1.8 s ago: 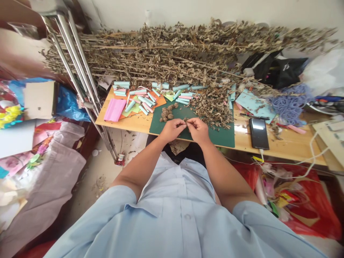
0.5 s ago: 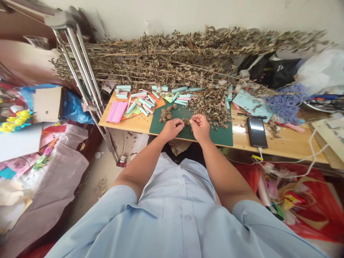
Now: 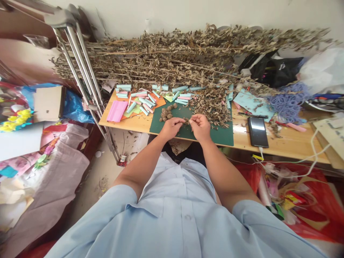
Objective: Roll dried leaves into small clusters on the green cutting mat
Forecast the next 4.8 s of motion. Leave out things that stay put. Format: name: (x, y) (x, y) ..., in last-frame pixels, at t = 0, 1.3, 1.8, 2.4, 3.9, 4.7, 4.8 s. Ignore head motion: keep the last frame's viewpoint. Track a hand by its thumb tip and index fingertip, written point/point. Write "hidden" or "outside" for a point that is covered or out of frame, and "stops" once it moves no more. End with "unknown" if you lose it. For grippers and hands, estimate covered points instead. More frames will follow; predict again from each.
left hand: (181, 124)/(185, 122) (183, 123)/(183, 126) (182, 122)/(182, 126) (184, 123)/(183, 126) (180, 122)/(182, 119) (177, 119)/(179, 116) (177, 118)/(178, 115)
right hand: (190, 120)/(193, 118) (187, 121)/(190, 117) (189, 119)/(191, 117) (189, 122)/(189, 119) (181, 129)/(177, 126) (182, 130)/(179, 123) (181, 129)/(179, 123)

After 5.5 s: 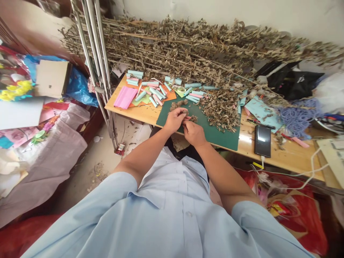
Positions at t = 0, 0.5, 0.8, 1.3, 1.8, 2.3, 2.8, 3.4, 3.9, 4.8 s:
small dried leaf cluster: (185, 118) (192, 119) stops
left hand: (186, 114)/(187, 111) (189, 120)/(192, 118) (193, 120)/(193, 119) (192, 119)/(192, 121) (191, 117)/(192, 121) (192, 118)/(192, 123) (192, 117)/(191, 122) (191, 119)/(190, 122) stops
right hand: (185, 126)/(182, 124) (197, 118)/(198, 114) (194, 119)/(195, 116) (195, 119)/(197, 115) (195, 119)/(197, 114) (194, 120)/(196, 114) (194, 120)/(195, 114) (196, 119)/(198, 115) (194, 120)/(196, 115) (194, 121)/(194, 117)

